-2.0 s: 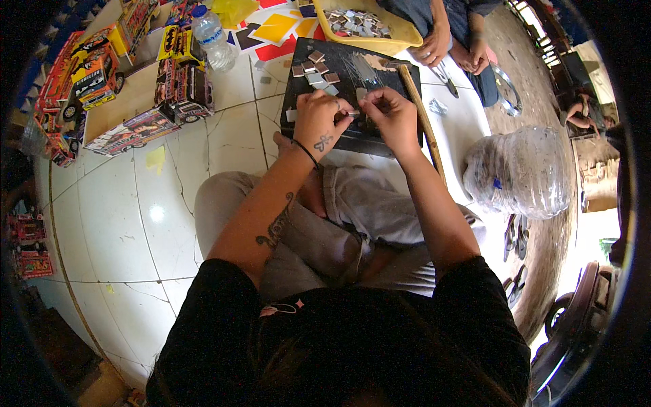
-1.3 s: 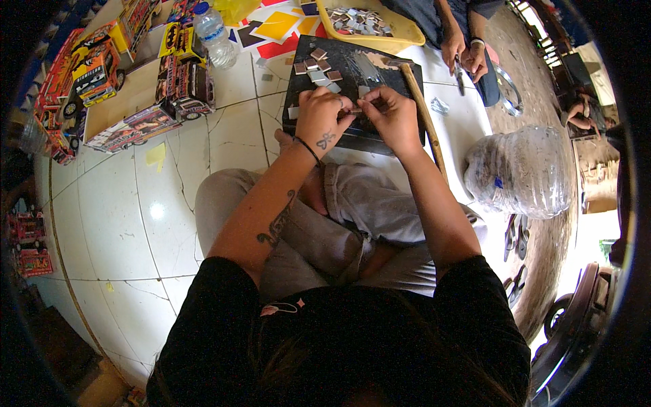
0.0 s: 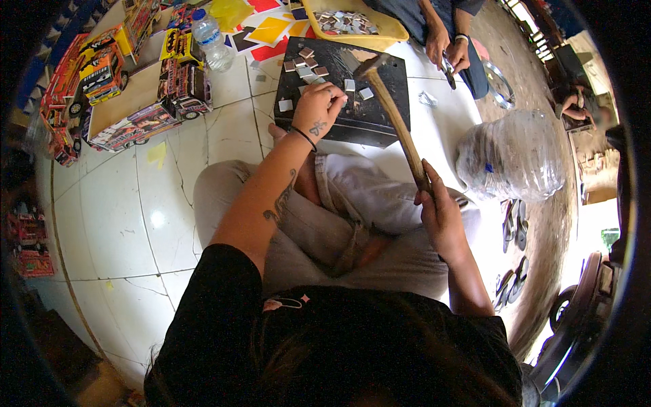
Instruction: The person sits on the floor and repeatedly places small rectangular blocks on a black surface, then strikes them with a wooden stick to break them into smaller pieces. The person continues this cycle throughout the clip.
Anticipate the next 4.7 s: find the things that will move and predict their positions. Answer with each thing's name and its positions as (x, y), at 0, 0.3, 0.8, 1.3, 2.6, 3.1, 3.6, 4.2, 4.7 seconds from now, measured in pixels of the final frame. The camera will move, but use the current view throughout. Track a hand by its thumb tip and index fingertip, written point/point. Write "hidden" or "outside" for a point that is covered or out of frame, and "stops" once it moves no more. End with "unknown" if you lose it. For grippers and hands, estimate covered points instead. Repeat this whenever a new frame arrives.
wooden-handled hammer: (398, 122) (391, 124) (393, 126) (413, 108) (397, 114) stops
small grey square block: (341, 100) (341, 101) (339, 101) (340, 102) (372, 176) (369, 182) (354, 177) (353, 189) hidden
left hand: (345, 99)/(341, 99) (343, 99)/(339, 99) (342, 101)/(337, 101) (342, 100)/(341, 99) (370, 177)/(374, 194) (367, 182)/(368, 202) (363, 188)/(367, 181) (363, 201)/(362, 190) (356, 205)/(354, 195)
right hand: (424, 195)/(426, 163) (423, 200)/(426, 160) (426, 195)/(425, 159) (425, 166)/(432, 135) (383, 172)/(381, 171) (387, 169)/(385, 186) (383, 157)/(380, 161) (376, 169)/(380, 173) (366, 176)/(370, 177)

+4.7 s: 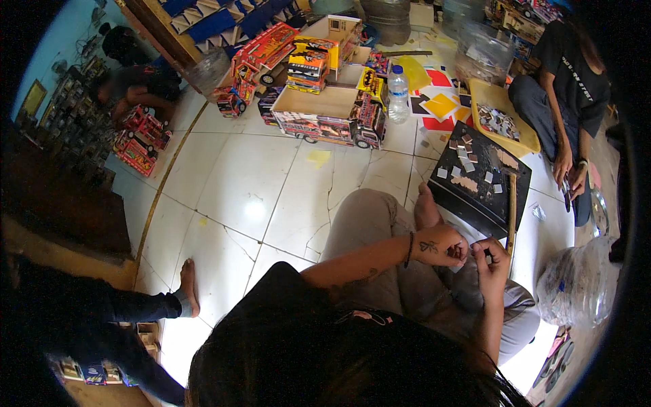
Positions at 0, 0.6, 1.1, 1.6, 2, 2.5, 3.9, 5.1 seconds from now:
wooden-handled hammer: (512, 212) (512, 212) (512, 215) (521, 217) (509, 218) (511, 215) (530, 176) (522, 181)
small grey square block: hidden hidden hidden (482, 186) (482, 186) (482, 187) (502, 117) hidden
left hand: (459, 266)/(460, 260) (467, 264)/(469, 256) (474, 220)/(472, 218) (483, 188)/(481, 186) (483, 188)/(478, 189) (482, 188)/(478, 186) (503, 110)/(498, 115) (470, 174)/(474, 167)
right hand: (475, 248)/(477, 250) (483, 244)/(483, 247) (502, 256)/(524, 239) (513, 272)/(524, 247) (507, 277)/(520, 246) (509, 276)/(518, 245) (508, 208)/(518, 188) (506, 185)/(505, 182)

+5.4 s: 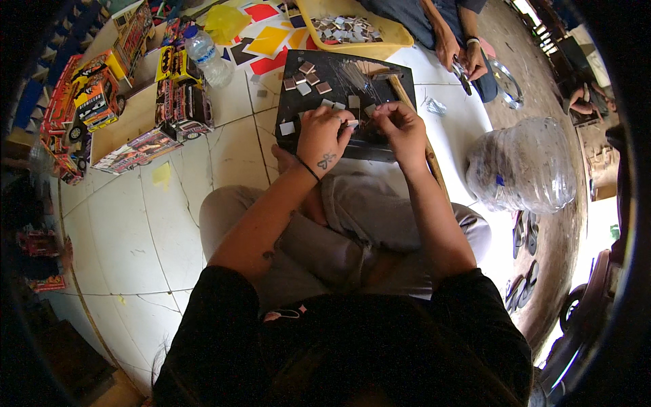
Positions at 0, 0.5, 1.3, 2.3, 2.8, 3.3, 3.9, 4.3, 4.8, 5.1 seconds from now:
wooden-handled hammer: (409, 104) (409, 104) (417, 125) (411, 157) (409, 153) (413, 147) (434, 129) (420, 129) (388, 172) (387, 166)
small grey square block: (351, 123) (349, 122) (351, 119) (351, 119) (350, 119) (350, 119) (352, 119) (347, 117) (331, 128) (331, 129)
left hand: (349, 128)/(349, 118) (350, 128)/(347, 122) (356, 119)/(352, 119) (354, 118)/(351, 115) (355, 117)/(350, 118) (353, 117)/(347, 119) (354, 119)/(351, 117) (342, 130)/(347, 120) (328, 138)/(326, 134) (326, 138)/(325, 135)
right hand: (376, 111)/(377, 110) (361, 114)/(363, 113) (427, 166)/(436, 138) (441, 212)/(443, 178) (439, 211)/(441, 178) (442, 209)/(446, 176) (447, 177)/(452, 150) (434, 183)/(438, 157) (408, 230)/(411, 198) (407, 225)/(409, 192)

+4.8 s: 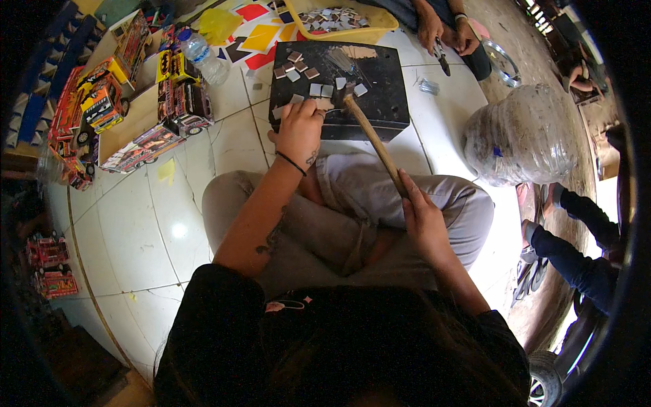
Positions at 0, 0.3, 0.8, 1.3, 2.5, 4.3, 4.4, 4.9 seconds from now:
wooden-handled hammer: (375, 142) (375, 137) (373, 138) (410, 96) (404, 97) (404, 97) (404, 97) (412, 101)
small grey square block: hidden hidden hidden hidden (329, 106) (340, 104) (340, 104) (341, 97)
thin metal pin: hidden hidden hidden hidden (375, 95) (342, 99) (342, 99) hidden
left hand: (320, 120)/(319, 116) (319, 121)/(318, 118) (323, 119)/(318, 119) (315, 117)/(316, 112) (332, 111)/(326, 104) (340, 108)/(336, 104) (341, 107)/(338, 103) (345, 96)/(340, 96)
right hand: (405, 203)/(404, 170) (403, 198)/(402, 164) (403, 200)/(399, 170) (420, 141)/(419, 112) (372, 92)/(374, 93) (345, 96)/(346, 90) (345, 95)/(346, 89) (419, 138)/(428, 113)

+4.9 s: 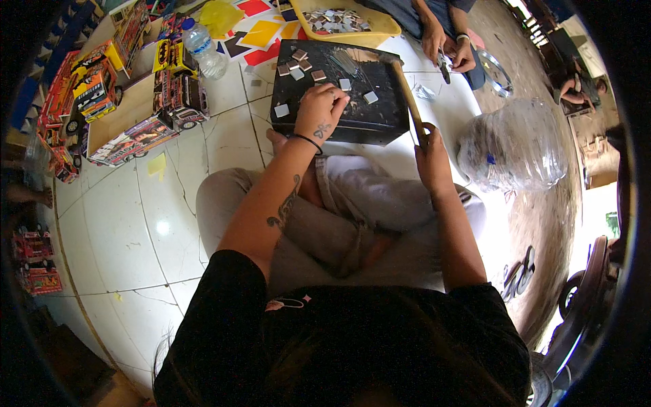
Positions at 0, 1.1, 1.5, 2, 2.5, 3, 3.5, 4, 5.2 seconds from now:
wooden-handled hammer: (413, 107) (409, 124) (404, 128) (412, 122) (422, 113) (408, 88) stops
small grey square block: (344, 99) (341, 98) (340, 98) (340, 98) (341, 99) (341, 38) hidden hidden hidden
small grey square block: hidden hidden hidden hidden hidden hidden (318, 77) (336, 105) (335, 107)
thin metal pin: hidden hidden hidden hidden hidden hidden hidden (357, 85) (341, 104)
left hand: (348, 98)/(342, 97) (342, 99)/(339, 96) (343, 100)/(339, 101) (343, 100)/(340, 99) (343, 101)/(341, 96) (337, 30)/(331, 27) (317, 81)/(316, 70) (336, 110)/(334, 103) (337, 111)/(332, 105)
right hand: (416, 144)/(426, 120) (429, 190)/(429, 162) (429, 191)/(430, 164) (428, 189)/(430, 161) (432, 164)/(435, 138) (398, 115)/(404, 90) (351, 69)/(355, 65) (359, 90)/(357, 85) (343, 97)/(345, 95)

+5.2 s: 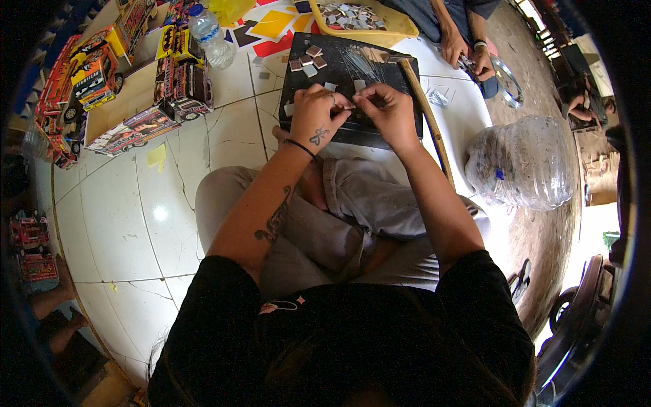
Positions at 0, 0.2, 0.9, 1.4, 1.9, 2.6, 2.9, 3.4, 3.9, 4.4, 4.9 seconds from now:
wooden-handled hammer: (425, 107) (425, 107) (428, 111) (410, 147) (410, 146) (413, 145) (429, 123) (426, 110) stops
small grey square block: (347, 108) (347, 107) (348, 105) (347, 104) (348, 104) (347, 104) (347, 104) (365, 30) hidden hidden hidden
small grey square block: hidden hidden (331, 88) (331, 88) (331, 88) (331, 88) (331, 88) (331, 88) (331, 88) (349, 99) (357, 106)
left hand: (349, 113)/(344, 106) (348, 112)/(344, 105) (353, 105)/(348, 103) (350, 103)/(347, 100) (351, 104)/(347, 101) (350, 105)/(346, 104) (349, 106)/(346, 101) (364, 27)/(362, 28) (320, 81)/(316, 69) (350, 100)/(346, 95) (356, 111)/(350, 104)
right hand: (357, 99)/(359, 97) (357, 101)/(359, 98) (433, 156)/(445, 132) (441, 219)/(444, 193) (443, 219)/(446, 194) (441, 216)/(444, 191) (446, 192)/(450, 168) (422, 152)/(432, 127) (346, 183)/(343, 176) (374, 141)/(373, 137) (365, 96)/(368, 94)

